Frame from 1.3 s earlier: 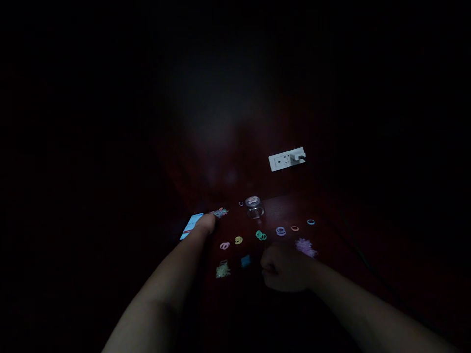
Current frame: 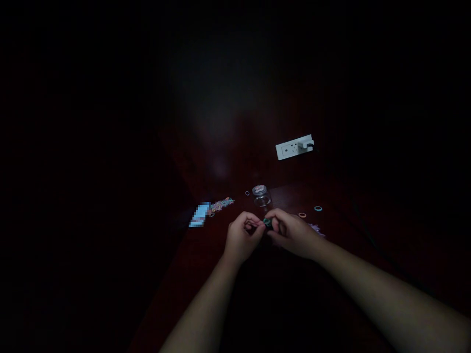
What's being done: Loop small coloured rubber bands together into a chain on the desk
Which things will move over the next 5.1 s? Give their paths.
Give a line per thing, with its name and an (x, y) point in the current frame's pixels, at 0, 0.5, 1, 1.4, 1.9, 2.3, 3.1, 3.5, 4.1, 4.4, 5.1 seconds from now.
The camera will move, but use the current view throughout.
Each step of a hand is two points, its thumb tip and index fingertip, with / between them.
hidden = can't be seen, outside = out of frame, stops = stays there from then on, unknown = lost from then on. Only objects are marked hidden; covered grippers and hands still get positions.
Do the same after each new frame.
small purple rubber band: (265, 225) (270, 233) stops
left hand: (262, 225)/(258, 223) (267, 234)/(263, 234) (265, 232)/(263, 231) (265, 232)/(263, 232) (265, 231)/(264, 231) (264, 232)/(264, 231) stops
right hand: (271, 234)/(266, 223) (272, 233)/(272, 236) (271, 236)/(272, 234) (271, 234)/(272, 235) (271, 232)/(273, 236) stops

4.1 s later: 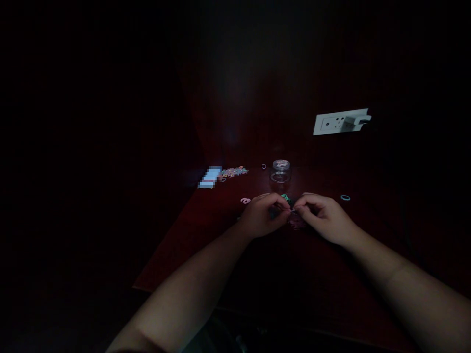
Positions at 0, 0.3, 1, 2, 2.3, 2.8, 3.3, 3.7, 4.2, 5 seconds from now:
small purple rubber band: (293, 210) (292, 210) (292, 210) (291, 211) (291, 211) (291, 211) (339, 213) hidden hidden hidden
left hand: (288, 212)/(288, 210) (288, 212)/(287, 210) (286, 212)/(286, 210) (286, 213)/(285, 214) (285, 213)/(283, 214) (286, 213)/(284, 214) (281, 209)/(281, 209) (280, 209)/(280, 210) (259, 192)/(260, 193) (231, 191)/(236, 188)
right hand: (295, 207)/(297, 215) (294, 210)/(296, 216) (295, 210)/(298, 216) (295, 211)/(297, 216) (295, 211)/(298, 216) (294, 211)/(297, 216) (342, 212)/(346, 214) (342, 216)/(345, 218) (345, 192)/(349, 200) (290, 244)/(301, 246)

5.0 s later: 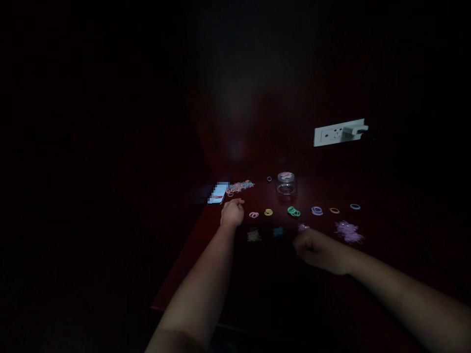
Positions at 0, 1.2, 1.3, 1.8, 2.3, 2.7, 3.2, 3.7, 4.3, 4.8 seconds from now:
small pale lilac rubber band: hidden hidden hidden hidden hidden (265, 202) (294, 221) (296, 224) stops
left hand: (239, 205)/(244, 202) (243, 195)/(242, 193) (242, 195)/(243, 193) (245, 194)/(246, 194) (246, 194)/(248, 194) (261, 202)/(260, 201) (288, 219)/(286, 218) (292, 224)/(291, 223) stops
right hand: (301, 258)/(312, 260) (301, 254)/(310, 259) (301, 254)/(311, 259) (300, 254)/(311, 260) (301, 254)/(311, 261) (298, 238)/(310, 243) (300, 226)/(305, 224) (299, 227)/(299, 227) (302, 225)/(305, 228) (301, 228)/(302, 227)

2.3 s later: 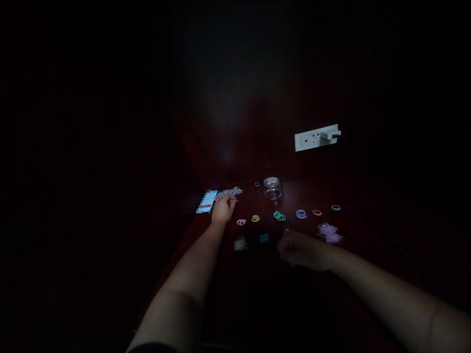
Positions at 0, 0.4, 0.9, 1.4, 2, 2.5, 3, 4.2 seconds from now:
small pale lilac rubber band: hidden (251, 208) (276, 227) (279, 229) stops
left hand: (235, 201)/(236, 200) (246, 209)/(246, 208) (270, 225)/(268, 224) (275, 230)/(274, 229) (275, 230)/(274, 228) (275, 230)/(275, 230) stops
right hand: (285, 259)/(294, 266) (281, 243)/(293, 248) (282, 231)/(287, 229) (281, 233)/(281, 232) (284, 230)/(287, 233) (283, 234)/(285, 233) (283, 231)/(286, 236) (283, 232)/(289, 240)

